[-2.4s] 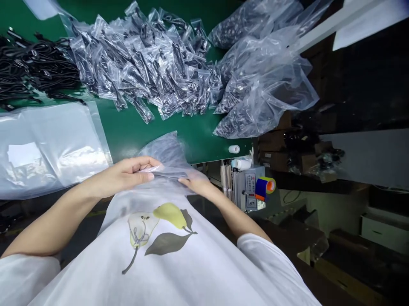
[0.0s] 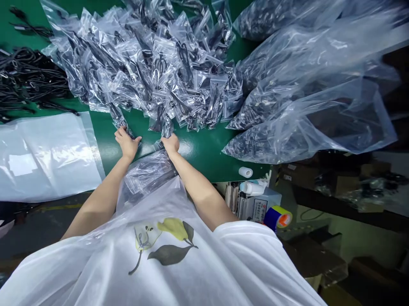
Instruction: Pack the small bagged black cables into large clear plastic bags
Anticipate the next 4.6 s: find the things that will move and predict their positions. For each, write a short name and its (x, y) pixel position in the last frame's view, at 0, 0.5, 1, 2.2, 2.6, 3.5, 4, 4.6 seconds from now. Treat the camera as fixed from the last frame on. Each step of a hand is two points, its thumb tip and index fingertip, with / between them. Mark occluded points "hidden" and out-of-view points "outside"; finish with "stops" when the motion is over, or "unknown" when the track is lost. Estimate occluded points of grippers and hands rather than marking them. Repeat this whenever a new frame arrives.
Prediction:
large clear plastic bag: (147, 183) (147, 183) (147, 183) (147, 183) (148, 187) (145, 198) (148, 186) (148, 186)
bunch of small bagged black cables: (167, 129) (131, 141) (132, 137) (133, 158) hidden hidden hidden hidden
bunch of small bagged black cables: hidden hidden hidden hidden hidden hidden (148, 134) (137, 123)
left hand: (136, 139)/(125, 128) (141, 143)/(138, 141) (143, 134)/(143, 127) (110, 211)/(139, 156) (108, 235)/(116, 221) (127, 188)/(142, 175) (153, 133)/(158, 135) (137, 122)/(140, 125)
right hand: (162, 138)/(166, 137) (156, 123)/(154, 127) (179, 104)/(170, 108) (119, 175)/(137, 151) unknown

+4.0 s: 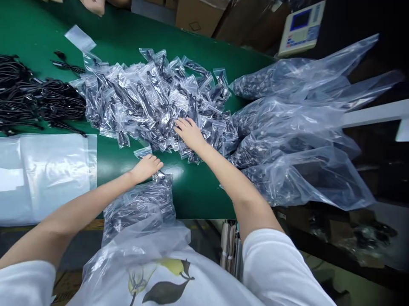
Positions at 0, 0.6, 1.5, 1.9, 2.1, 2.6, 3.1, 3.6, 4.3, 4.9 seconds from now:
large clear plastic bag: (139, 219) (139, 219) (139, 219) (139, 219) (139, 219) (144, 222) (143, 221) (148, 209) (146, 207) (136, 236)
bunch of small bagged black cables: (150, 162) (141, 150) (133, 162) (140, 169) (155, 200) (144, 288) (147, 274) (145, 214) hidden hidden
left hand: (156, 162)/(160, 164) (142, 149)/(144, 152) (140, 160)/(141, 146) (140, 192)/(157, 168) outside/(151, 219) (117, 284)/(127, 242) (109, 260)/(112, 263) outside outside/(79, 305) (89, 295)/(98, 287)
right hand: (182, 132)/(174, 132) (196, 114)/(189, 117) (160, 138)/(161, 139) (128, 190)/(136, 168) (145, 206)/(156, 188) (132, 297)/(129, 290) (147, 260)/(137, 268) (158, 202)/(157, 207) (155, 221)/(161, 214) outside

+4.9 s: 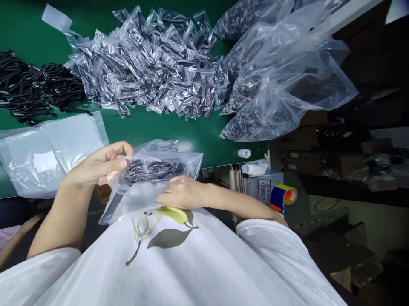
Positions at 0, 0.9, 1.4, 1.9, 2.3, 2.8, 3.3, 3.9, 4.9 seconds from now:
large clear plastic bag: (153, 172) (169, 159) stops
bunch of small bagged black cables: hidden hidden (203, 146) (195, 145) (189, 142) (211, 148) (208, 119) (195, 118) (186, 109)
left hand: (127, 165)/(132, 165) (162, 129)/(166, 123) (150, 122)/(148, 122) unknown
right hand: (160, 205)/(161, 209) (194, 132)/(185, 129) (203, 146)/(210, 143) (192, 146)/(190, 145) (185, 143)/(185, 145) (207, 147)/(209, 144) (203, 119)/(204, 120) (195, 118)/(193, 114) (169, 123)/(172, 113)

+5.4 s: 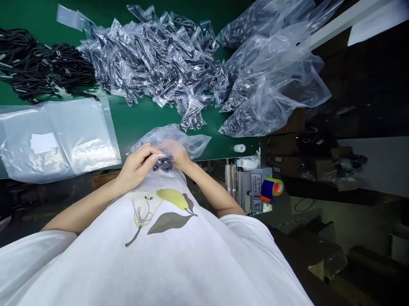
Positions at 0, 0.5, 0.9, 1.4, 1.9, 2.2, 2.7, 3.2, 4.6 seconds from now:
large clear plastic bag: (167, 144) (160, 147) (162, 147) (170, 150) (169, 145) (176, 143) (365, 68) (279, 85) (275, 86)
left hand: (156, 155)/(159, 158) (163, 172)/(162, 174) (149, 165)/(152, 162) (170, 178)/(166, 163) (145, 151)/(152, 144) (162, 138)/(164, 141) outside (329, 28)/(326, 31) (105, 146)/(104, 148)

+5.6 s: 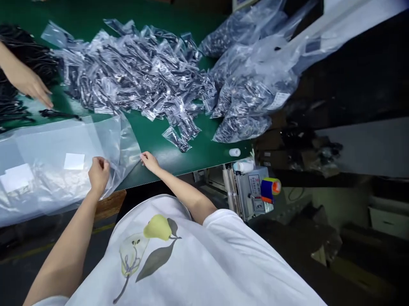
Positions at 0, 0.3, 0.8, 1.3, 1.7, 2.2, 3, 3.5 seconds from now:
bunch of small bagged black cables: (179, 136) (179, 137) (181, 137) (183, 142) (181, 144) (195, 139) (189, 129) (172, 144)
left hand: (104, 162)/(101, 160) (171, 146)/(175, 142) (177, 137)/(181, 139) (180, 145)/(184, 148) (177, 152)/(179, 155) (194, 116)/(196, 116) (196, 131)/(191, 130) (173, 136)/(173, 137)
right hand: (142, 156)/(141, 157) (186, 153)/(183, 153) (202, 147)/(197, 147) (197, 133)/(193, 134) (189, 144)/(186, 148) (192, 154)/(185, 149) (194, 126)/(192, 125) (170, 146)/(171, 138)

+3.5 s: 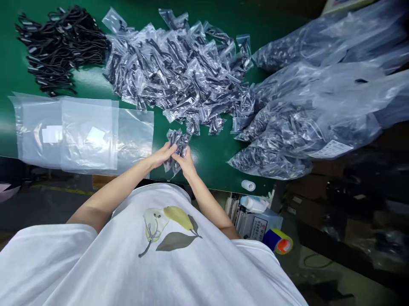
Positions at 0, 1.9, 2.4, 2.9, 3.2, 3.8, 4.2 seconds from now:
large clear plastic bag: (105, 136) (154, 173) (159, 171) stops
bunch of small bagged black cables: (177, 150) (152, 128) (160, 137) (169, 145) stops
left hand: (179, 144)/(182, 145) (143, 245)/(168, 242) (160, 184)/(172, 184) (190, 112)/(183, 102) (176, 118)/(174, 122) (182, 123)/(184, 120) (195, 113)/(196, 112)
right hand: (173, 153)/(179, 145) (142, 134)/(152, 127) unknown

